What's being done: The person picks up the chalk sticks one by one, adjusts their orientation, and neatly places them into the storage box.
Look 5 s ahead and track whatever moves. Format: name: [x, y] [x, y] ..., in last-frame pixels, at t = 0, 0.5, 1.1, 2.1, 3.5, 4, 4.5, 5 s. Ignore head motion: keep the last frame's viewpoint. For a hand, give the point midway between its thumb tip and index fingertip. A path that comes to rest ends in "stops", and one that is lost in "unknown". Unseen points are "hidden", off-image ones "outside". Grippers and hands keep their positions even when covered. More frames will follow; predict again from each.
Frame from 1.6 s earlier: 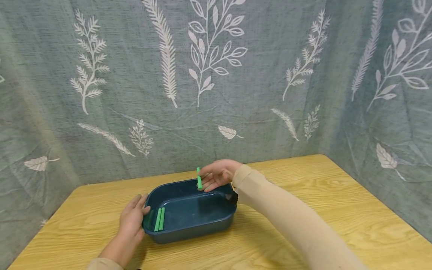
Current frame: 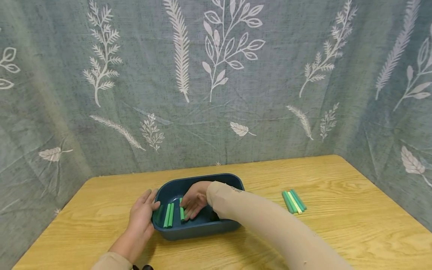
right hand: [174, 204] [172, 205] [182, 188] [223, 181] [266, 183] [280, 185] [287, 189] [289, 189]

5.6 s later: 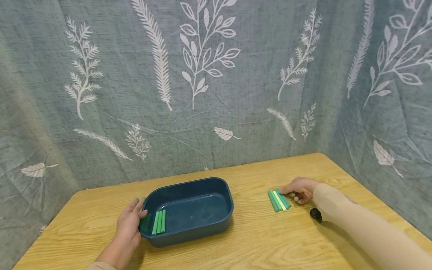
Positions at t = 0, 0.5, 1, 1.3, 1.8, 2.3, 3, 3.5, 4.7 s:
green chalk stick: [284, 198] [286, 197] [287, 195] [288, 188] [275, 180] [261, 178] [241, 176] [227, 175] [195, 181]
right hand: [273, 190] [273, 189] [276, 188] [275, 183] [262, 175] [250, 173] [231, 172] [217, 170] [185, 176]

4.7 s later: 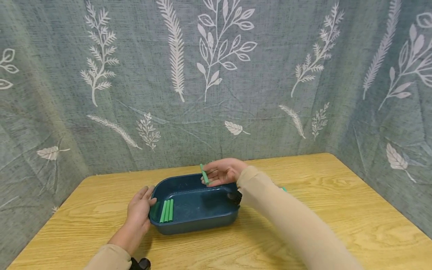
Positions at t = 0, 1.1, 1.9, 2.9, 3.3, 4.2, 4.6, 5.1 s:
green chalk stick: [205, 174] [182, 204] [174, 210] stops
right hand: [194, 168] [175, 198] [177, 191] [233, 179] [250, 177] [278, 183] [279, 187] [280, 190]

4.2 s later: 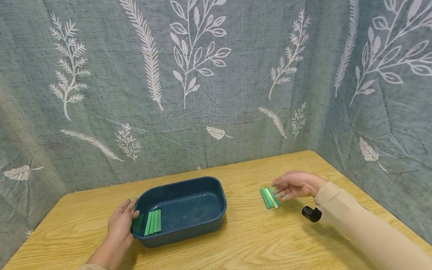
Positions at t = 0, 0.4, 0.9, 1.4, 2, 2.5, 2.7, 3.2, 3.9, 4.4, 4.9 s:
teal-green chalk stick: [274, 197] [274, 197] [274, 197] [274, 197] [274, 196] [276, 195] [277, 192] [278, 185] [261, 181] [241, 180] [222, 178]
right hand: [261, 184] [263, 187] [264, 191] [263, 194] [265, 191] [267, 191] [268, 188] [267, 184] [249, 180] [231, 179] [212, 177]

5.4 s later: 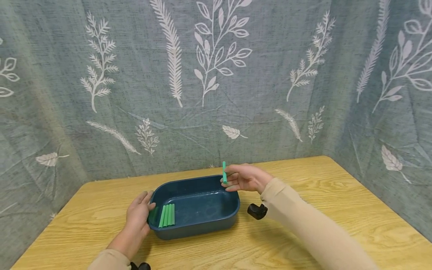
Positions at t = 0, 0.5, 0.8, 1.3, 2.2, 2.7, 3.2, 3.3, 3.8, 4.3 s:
teal-green chalk stick: [225, 173] [212, 175] [205, 177] [194, 186] [184, 207] [182, 210] [177, 214] stops
right hand: [215, 170] [204, 173] [196, 176] [185, 184] [177, 205] [174, 208] [174, 201] [175, 197] [191, 182] [209, 182]

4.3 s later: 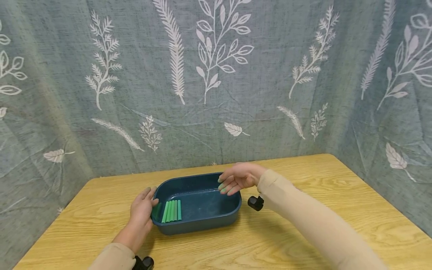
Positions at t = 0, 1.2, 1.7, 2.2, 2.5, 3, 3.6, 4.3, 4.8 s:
right hand: [211, 178] [241, 176] [250, 178] [263, 181] [270, 184] [276, 188] [273, 192] [276, 191] [278, 189]

